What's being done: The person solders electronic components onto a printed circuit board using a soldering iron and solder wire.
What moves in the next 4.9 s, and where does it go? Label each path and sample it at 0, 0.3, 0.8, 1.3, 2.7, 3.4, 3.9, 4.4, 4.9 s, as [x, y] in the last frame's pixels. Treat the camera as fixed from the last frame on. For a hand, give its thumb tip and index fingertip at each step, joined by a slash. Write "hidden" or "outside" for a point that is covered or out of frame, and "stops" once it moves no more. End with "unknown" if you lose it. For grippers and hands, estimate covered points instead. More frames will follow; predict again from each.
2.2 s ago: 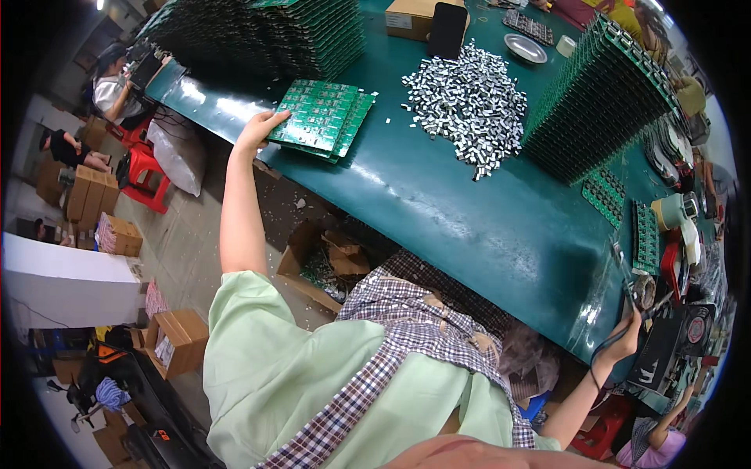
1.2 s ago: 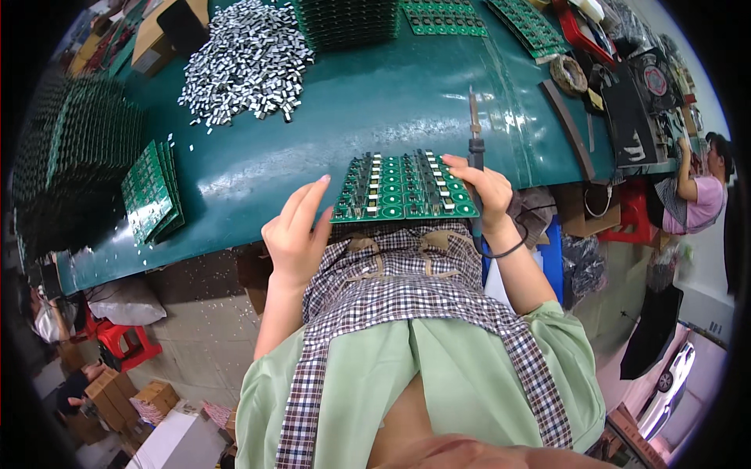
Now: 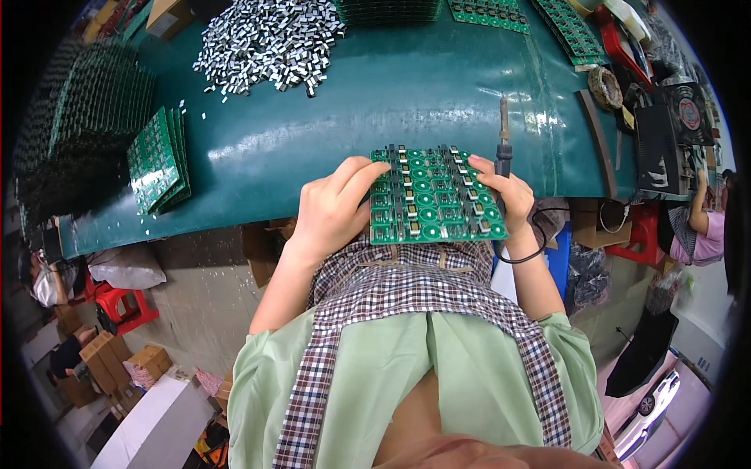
green circuit board panel: [434, 193] [433, 200] [433, 198] [418, 147] [425, 145] [423, 144] [421, 147] [417, 144] [414, 144]
soldering iron: [503, 158] [502, 163] [503, 160] [498, 145] [500, 150] [505, 165] [499, 169] [505, 184] [500, 188]
left hand: [365, 195]/[380, 169] [374, 189]/[399, 168] [364, 192]/[377, 171] [370, 154]/[363, 153] [427, 114]/[428, 108] [429, 123]/[428, 116] [430, 130]/[432, 122] [431, 139]/[431, 131] [437, 142]/[439, 137]
right hand: [478, 181]/[481, 173] [477, 185]/[480, 177] [475, 182]/[480, 174] [466, 165]/[478, 148] [492, 148]/[496, 137] [502, 162]/[503, 153] [494, 165]/[496, 155] [503, 180]/[505, 170] [496, 184]/[498, 175]

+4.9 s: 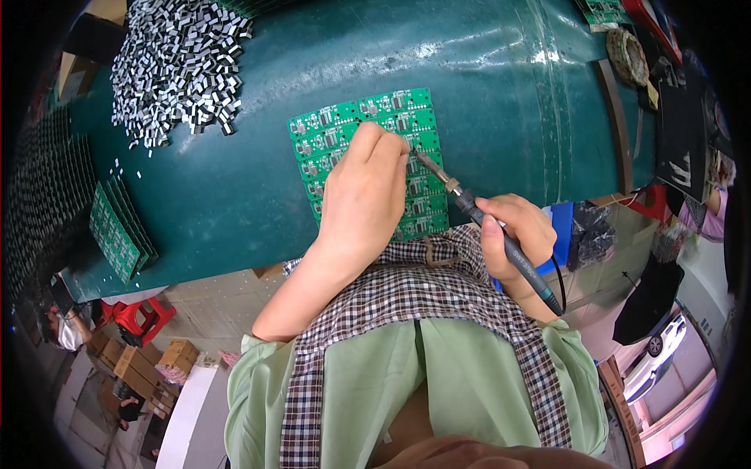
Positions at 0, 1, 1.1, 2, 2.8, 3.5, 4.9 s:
green circuit board panel: [371, 165] [369, 164] [370, 164] [368, 162] [370, 164] [371, 164] [374, 197]
soldering iron: [486, 222] [484, 236] [483, 236] [483, 253] [483, 264] [486, 281] [447, 206]
left hand: [401, 157]/[402, 151] [399, 181]/[400, 173] [400, 179]/[402, 173] [402, 195]/[404, 190] [399, 212]/[403, 206] [399, 227]/[402, 221] [323, 143]/[314, 140]
right hand: [480, 216]/[484, 202] [484, 230]/[486, 218] [483, 232]/[485, 220] [482, 248]/[483, 236] [483, 260]/[483, 249] [487, 274]/[487, 264] [442, 205]/[447, 184]

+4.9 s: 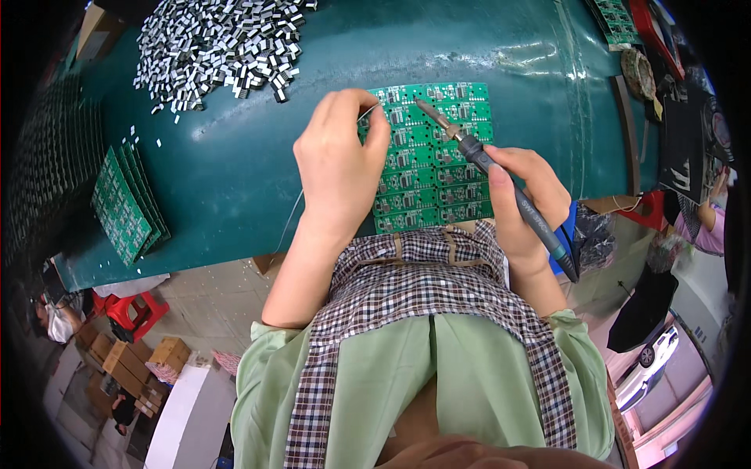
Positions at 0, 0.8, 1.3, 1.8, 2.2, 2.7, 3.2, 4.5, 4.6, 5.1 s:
soldering iron: [492, 169] [476, 171] [484, 190] [477, 196] [485, 208] [478, 206] [485, 223] [474, 237] [473, 239] [477, 246]
thin solder wire: [298, 202] [304, 204] [310, 225] [314, 221] [313, 230] [315, 229] [314, 239] hidden hidden hidden
left hand: [375, 106]/[369, 101] [383, 117]/[381, 110] [383, 133]/[382, 127] [393, 133]/[395, 127] [386, 148]/[386, 140] [393, 152]/[392, 145] [390, 170]/[386, 163] [391, 184]/[394, 176] [392, 184]/[393, 175] [390, 191]/[390, 184]
right hand: [487, 169]/[493, 148] [469, 170]/[473, 151] [480, 185]/[483, 168] [472, 195]/[476, 178] [481, 202]/[484, 187] [475, 203]/[479, 189] [480, 217]/[483, 204] [471, 233]/[473, 222] [470, 235]/[472, 224] [475, 240]/[477, 228]

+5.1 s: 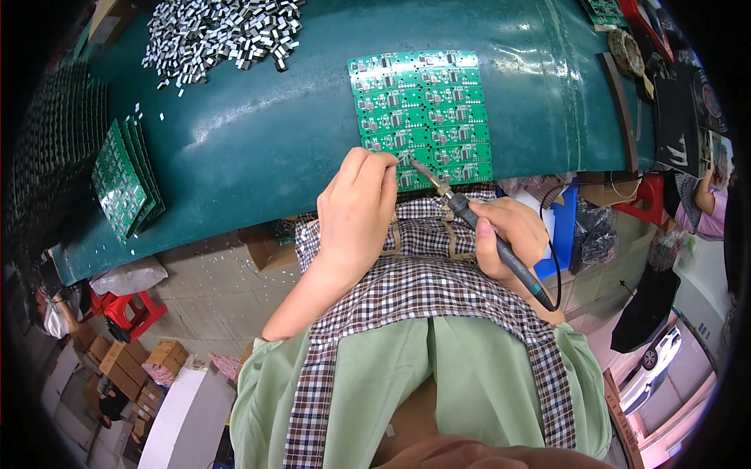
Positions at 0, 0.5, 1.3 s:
soldering iron: [479, 224] [476, 237] [468, 246]
left hand: [388, 171]/[388, 162] [390, 179]/[389, 171] [388, 189]/[391, 184]
right hand: [477, 218]/[478, 206] [475, 230]/[475, 219] [468, 242]/[468, 231]

